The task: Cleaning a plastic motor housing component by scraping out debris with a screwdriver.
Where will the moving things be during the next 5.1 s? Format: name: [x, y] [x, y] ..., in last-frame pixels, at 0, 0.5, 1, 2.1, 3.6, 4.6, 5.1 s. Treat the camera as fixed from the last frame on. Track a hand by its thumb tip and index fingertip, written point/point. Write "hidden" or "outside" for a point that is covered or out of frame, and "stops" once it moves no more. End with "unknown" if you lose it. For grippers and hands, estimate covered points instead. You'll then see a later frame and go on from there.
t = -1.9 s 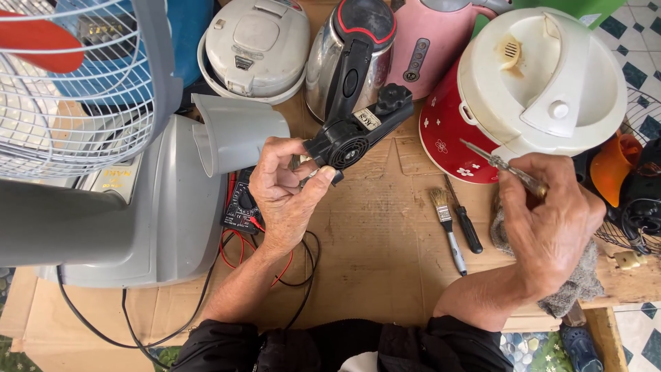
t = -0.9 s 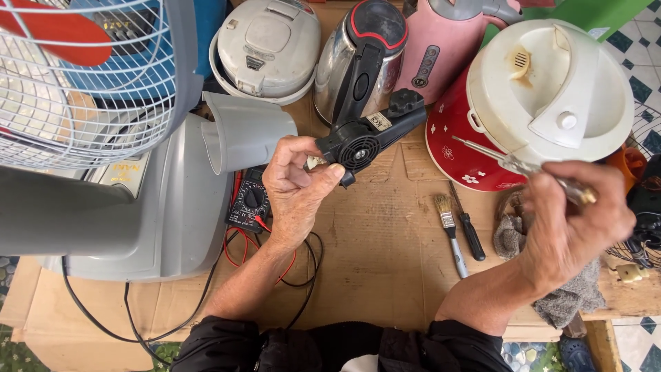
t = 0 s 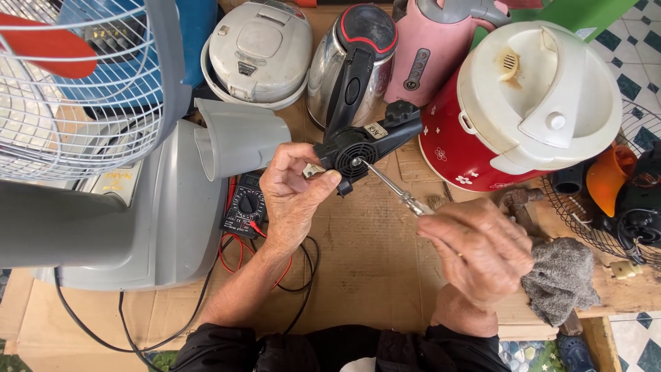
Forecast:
black plastic housing with round ribbed joint and knob: [365, 144] [350, 135] [342, 128] [350, 135] [353, 181] [360, 195] [360, 197]
clear-handled screwdriver: [413, 204] [394, 197] [383, 199] [399, 190] [386, 217] [399, 218] [395, 220]
left hand: [339, 171]/[319, 154] [320, 164]/[301, 147] [315, 162]/[298, 149] [332, 163]/[310, 150] [338, 201]/[325, 190] [351, 214]/[353, 211] [341, 218]/[343, 189]
right hand: [420, 223]/[418, 219] [402, 217]/[406, 209] [390, 219]/[390, 211] [408, 206]/[424, 190] [388, 223]/[393, 215] [399, 221]/[404, 215] [401, 224]/[402, 221]

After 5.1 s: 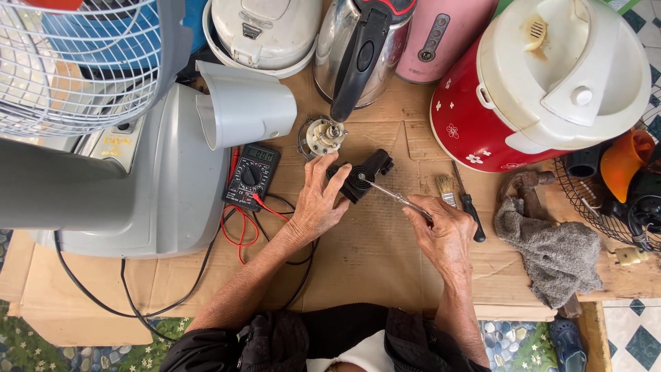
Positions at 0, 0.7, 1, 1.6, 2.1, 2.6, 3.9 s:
black plastic housing with round ribbed joint and knob: [365, 175] [372, 189] [369, 187] [369, 178] [368, 167] [369, 168] [362, 160]
clear-handled screwdriver: [400, 199] [387, 213] [384, 212] [392, 212] [417, 206] [395, 203] [395, 199]
left hand: [344, 196]/[347, 166] [342, 195]/[344, 164] [346, 202]/[351, 172] [353, 191]/[345, 162] [351, 185]/[338, 156] [349, 185]/[338, 161] [346, 183]/[327, 155]
right hand: [405, 204]/[407, 200] [387, 216]/[389, 210] [390, 214]/[393, 207] [394, 215]/[401, 209] [418, 216]/[426, 214] [401, 211]/[401, 207] [401, 204]/[405, 195]

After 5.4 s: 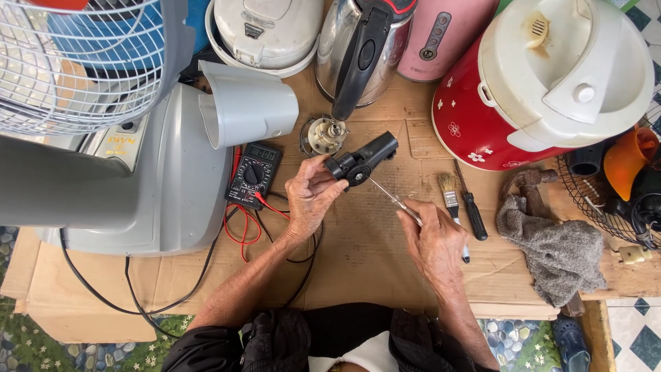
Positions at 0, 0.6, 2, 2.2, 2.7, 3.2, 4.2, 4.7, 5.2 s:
black plastic housing with round ribbed joint and knob: [362, 159] [347, 144] [380, 176] [379, 176] [381, 180] [401, 222] [435, 219] [400, 207] [417, 228]
clear-handled screwdriver: [398, 202] [377, 197] [528, 212] [511, 211] stops
grey cloth rag: [556, 251] [556, 251] [556, 251] [569, 258] [607, 253] [467, 213] [469, 251] [539, 237] [577, 258]
left hand: [346, 179]/[327, 154] [328, 165]/[314, 146] [354, 191]/[340, 165] [356, 191]/[342, 164] [360, 197]/[349, 172] [412, 229]/[404, 203] [399, 226]/[390, 190] [373, 217]/[367, 195] [391, 232]/[384, 201]
right hand: [399, 208]/[404, 203] [403, 204]/[408, 196] [486, 214]/[495, 209] [508, 213]/[520, 208] [641, 244]/[660, 251] [398, 232]/[417, 186] [519, 229]/[507, 222] [528, 219]/[555, 210] [436, 237]/[435, 209]

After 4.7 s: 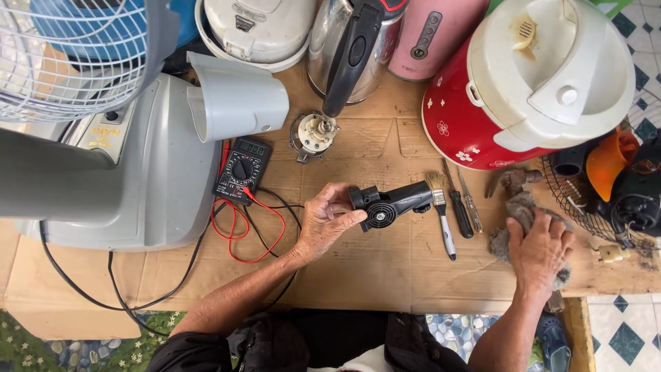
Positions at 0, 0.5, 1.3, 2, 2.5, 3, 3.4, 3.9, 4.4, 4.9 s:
black plastic housing with round ribbed joint and knob: [389, 205] [406, 226] [492, 196] [524, 213] [621, 196] [586, 172] [585, 178] stops
black plastic bracket with tube socket: [568, 161] [568, 161] [568, 161] [568, 161] [568, 161] [576, 156] [582, 152] [619, 149] [646, 143] [616, 150]
left hand: [363, 216]/[357, 193] [381, 230]/[375, 199] [366, 211]/[371, 196] [353, 207]/[357, 196] stops
right hand: [514, 218]/[540, 210] [425, 235]/[424, 208] [512, 212]/[516, 203] [551, 222]/[549, 214] [610, 215]/[623, 215] [554, 168]/[597, 158] [573, 161]/[600, 150] [620, 159]/[636, 160] [658, 176]/[646, 175] [610, 160]/[628, 172]

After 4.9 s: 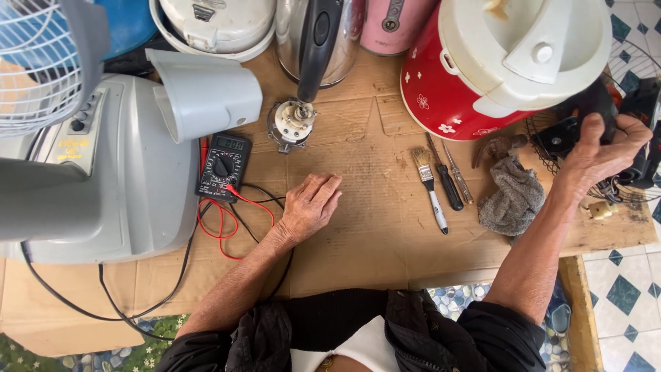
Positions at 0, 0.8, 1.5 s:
black plastic bracket with tube socket: [596, 106] [638, 105] [629, 118]
right hand: [591, 117]/[610, 127] [592, 139]/[610, 152] [584, 171]/[613, 174]

